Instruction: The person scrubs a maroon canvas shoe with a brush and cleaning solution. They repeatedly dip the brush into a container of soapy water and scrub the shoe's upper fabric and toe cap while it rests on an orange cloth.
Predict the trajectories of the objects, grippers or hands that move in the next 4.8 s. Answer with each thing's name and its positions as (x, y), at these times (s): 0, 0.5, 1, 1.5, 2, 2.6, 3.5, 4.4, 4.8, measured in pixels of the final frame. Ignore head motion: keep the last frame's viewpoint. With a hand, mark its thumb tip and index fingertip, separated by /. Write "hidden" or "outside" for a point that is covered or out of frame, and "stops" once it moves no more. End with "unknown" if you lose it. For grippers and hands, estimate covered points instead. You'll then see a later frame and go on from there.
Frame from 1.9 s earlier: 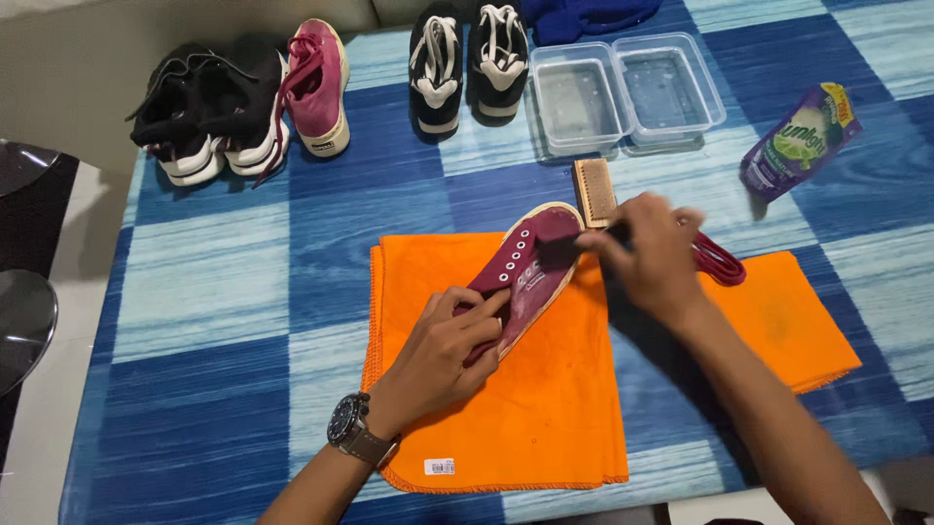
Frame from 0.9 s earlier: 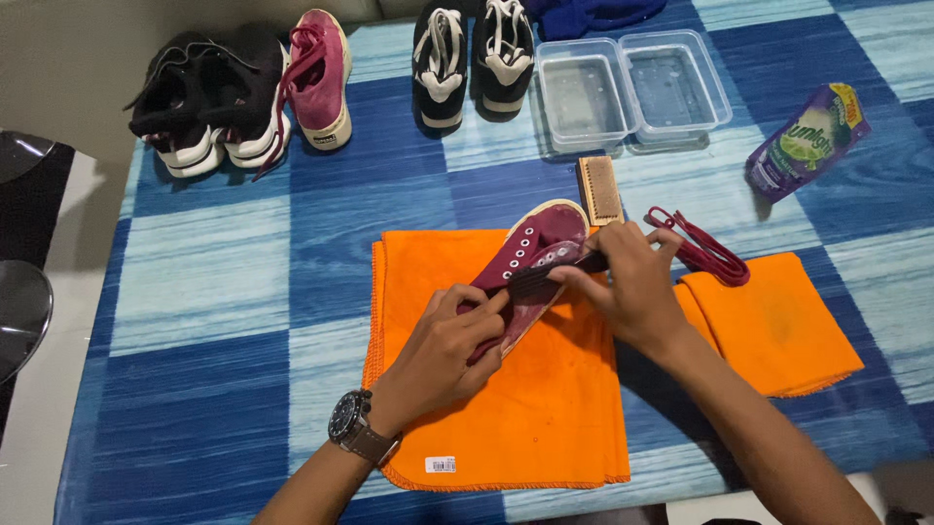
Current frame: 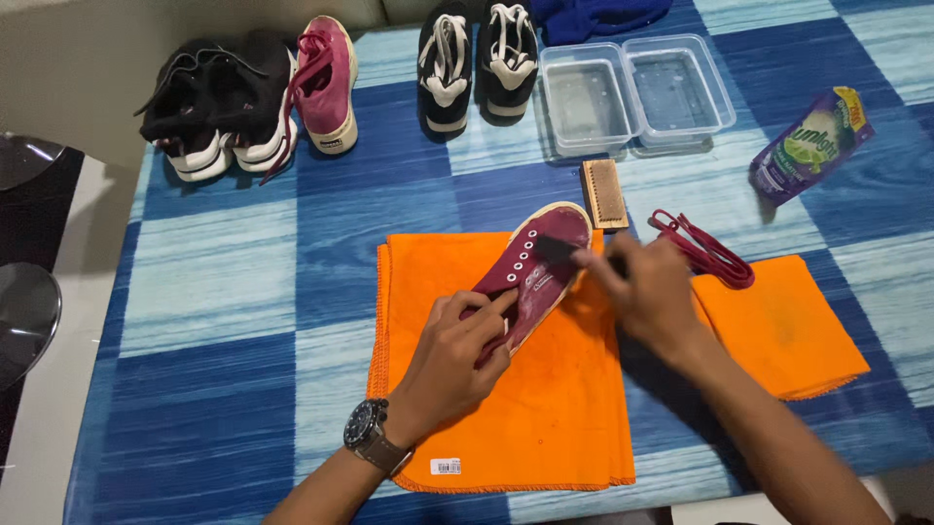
black scrub brush: (582, 258) (580, 250) (577, 245) (580, 243) (582, 245) (549, 291) (559, 280) (589, 240) (558, 280)
left hand: (510, 341)/(499, 345) (512, 338)/(512, 318) (517, 337)/(509, 329) (513, 329)/(513, 307) (510, 325)/(506, 318) (510, 324)/(506, 321) (515, 326)/(506, 329) (509, 325)/(497, 339) (509, 324)/(499, 338)
right hand: (577, 260)/(607, 269) (576, 264)/(599, 268) (575, 266)/(591, 266) (578, 263)/(598, 263) (571, 270)/(595, 268) (551, 304)/(563, 296) (555, 291)/(571, 281) (586, 256)/(603, 255) (552, 287)/(561, 287)

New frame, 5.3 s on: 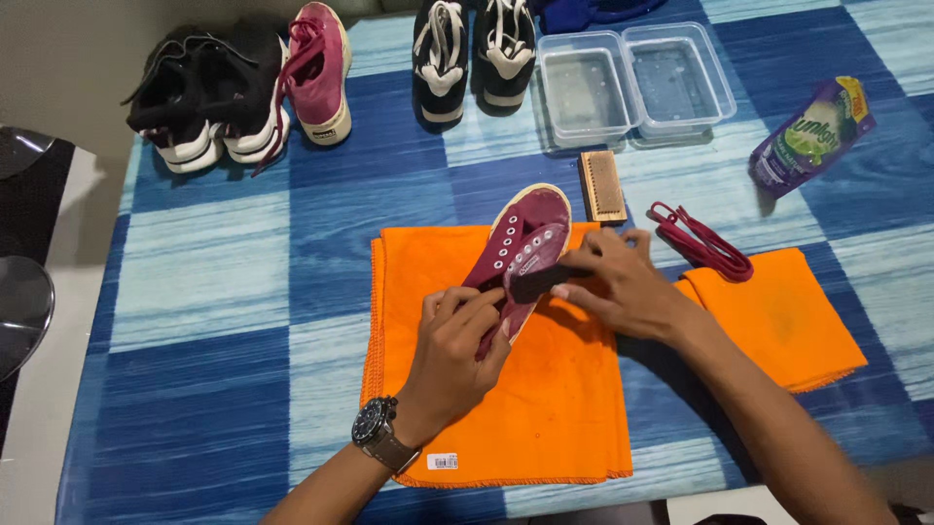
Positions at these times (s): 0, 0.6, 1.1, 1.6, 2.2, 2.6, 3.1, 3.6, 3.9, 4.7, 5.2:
maroon canvas shoe without laces: (511, 273) (511, 271) (497, 270) (493, 270) (493, 268) (492, 268) (494, 266) (494, 265) (492, 265) (502, 268) (504, 270)
black scrub brush: (559, 274) (575, 257) (557, 265) (543, 294) (554, 272) (531, 322) (543, 284) (553, 269) (571, 241) (554, 263) (576, 241)
left hand: (507, 319)/(498, 335) (503, 317)/(496, 332) (481, 305)/(468, 325) (470, 297)/(459, 325) (465, 299)/(459, 328) (462, 300)/(460, 326) (468, 296)/(466, 322) (469, 298)/(466, 321) (466, 298)/(465, 319) (477, 302)/(476, 323) (487, 308)/(478, 325)
right hand: (559, 284)/(561, 272) (578, 276)/(586, 261) (559, 280)/(571, 264) (541, 305)/(557, 292) (551, 289)/(568, 275) (529, 324)/(544, 306) (542, 292)/(558, 283) (546, 279)/(561, 283) (563, 256)/(578, 265) (547, 271)/(558, 290) (570, 247)/(585, 263)

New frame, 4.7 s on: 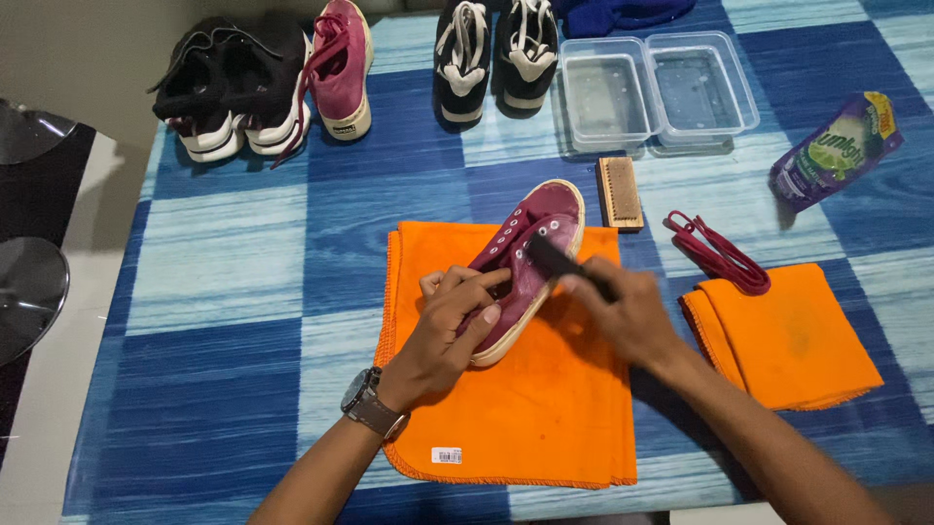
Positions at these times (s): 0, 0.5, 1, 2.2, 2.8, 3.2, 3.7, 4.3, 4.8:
black scrub brush: (569, 268) (592, 247) (624, 228) (600, 254) (578, 267) (621, 232) (619, 231) (619, 228) (609, 235)
left hand: (492, 304)/(489, 325) (502, 311)/(492, 327) (510, 319)/(494, 337) (515, 326)/(497, 345) (517, 325)/(496, 343) (515, 323)/(498, 342) (526, 343)/(506, 326) (544, 304)/(535, 262) (542, 300)/(554, 250)
right hand: (562, 276)/(572, 296) (586, 253)/(600, 270) (634, 227)/(633, 223) (601, 255)/(613, 238) (584, 267)/(593, 254) (622, 235)/(635, 223) (621, 232)/(633, 223) (619, 229)/(633, 216) (612, 228)/(624, 219)

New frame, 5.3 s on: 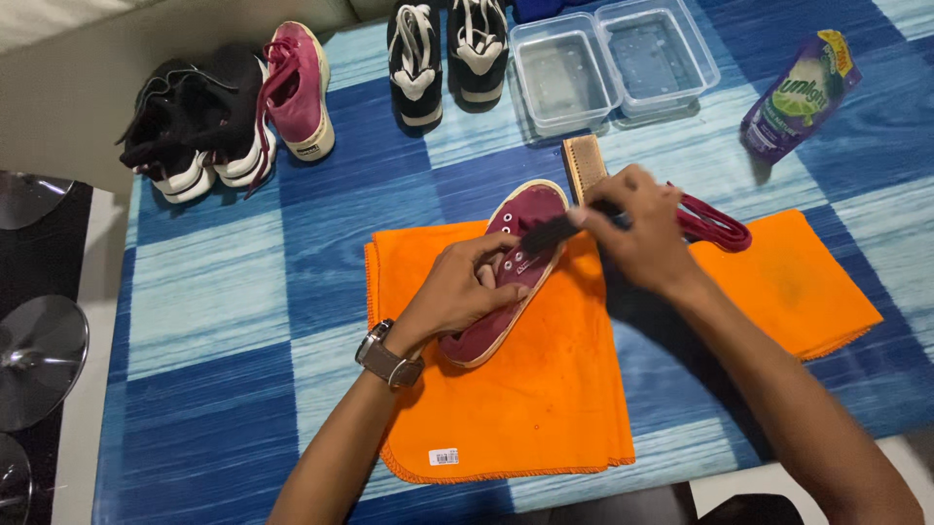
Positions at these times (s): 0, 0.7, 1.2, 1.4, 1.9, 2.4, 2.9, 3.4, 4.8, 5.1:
black scrub brush: (571, 225) (591, 208) (585, 206) (531, 253) (553, 237) (571, 223) (596, 209) (593, 212) (560, 234) (557, 245)
right hand: (570, 218)/(583, 205) (584, 203)/(596, 199) (574, 202)/(590, 197) (538, 242)/(550, 228) (555, 235)/(568, 220) (566, 216)/(583, 210) (588, 208)/(608, 201) (584, 213)/(605, 202) (558, 232)/(578, 223) (553, 244)/(572, 232)

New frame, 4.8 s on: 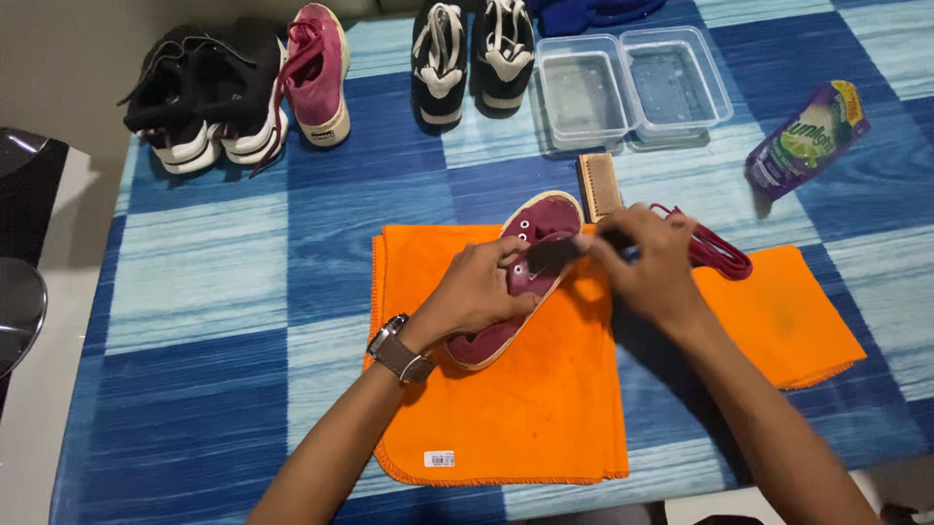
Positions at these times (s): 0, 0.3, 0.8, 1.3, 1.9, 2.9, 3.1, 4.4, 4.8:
black scrub brush: (575, 246) (571, 257) (581, 244) (590, 239) (571, 259) (602, 234) (551, 277) (577, 244) (546, 279)
left hand: (535, 301)/(535, 262) (538, 302)/(536, 264) (535, 300)/(535, 263) (530, 299)/(534, 263) (532, 300)/(538, 263) (530, 301)/(531, 267) (535, 301)/(537, 261) (503, 258)/(526, 253) (505, 254)/(525, 252)
right hand: (574, 244)/(593, 237) (569, 256)/(587, 246) (581, 240)/(594, 237) (587, 238)/(605, 241) (569, 254)/(587, 260) (590, 233)/(614, 245) (553, 273)/(584, 274) (580, 245)/(593, 239) (552, 275)/(564, 261)

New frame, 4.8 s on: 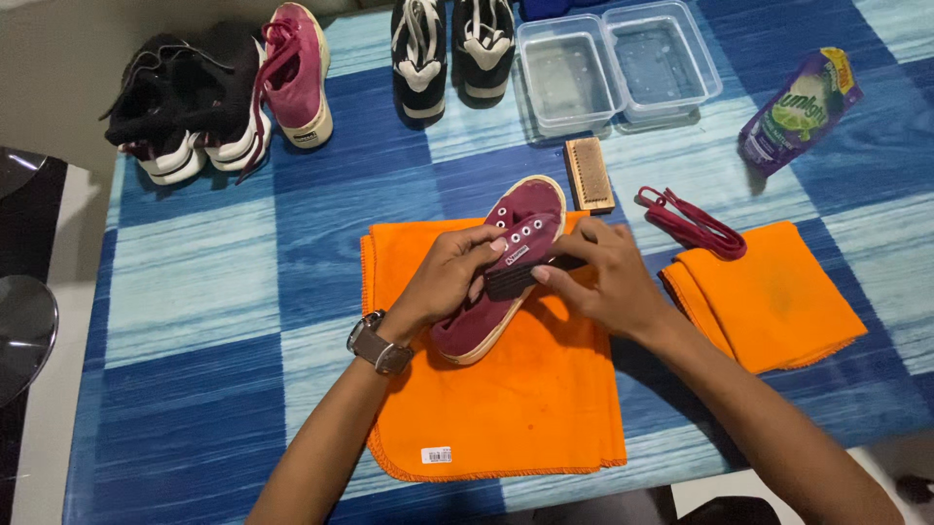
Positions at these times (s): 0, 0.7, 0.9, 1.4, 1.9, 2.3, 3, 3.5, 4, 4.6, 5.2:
black scrub brush: (537, 271) (555, 252) (593, 218) (596, 217) (593, 220) (544, 287) (581, 235) (546, 286) (522, 314) (559, 273) (556, 279)
right hand: (543, 267)/(555, 252) (558, 252)/(572, 240) (587, 225)/(604, 216) (590, 228)/(604, 216) (587, 227)/(604, 216) (543, 289)/(555, 268) (574, 246)/(593, 230) (542, 296)/(563, 272) (521, 316)/(544, 295) (556, 279)/(572, 259) (551, 282)/(571, 267)

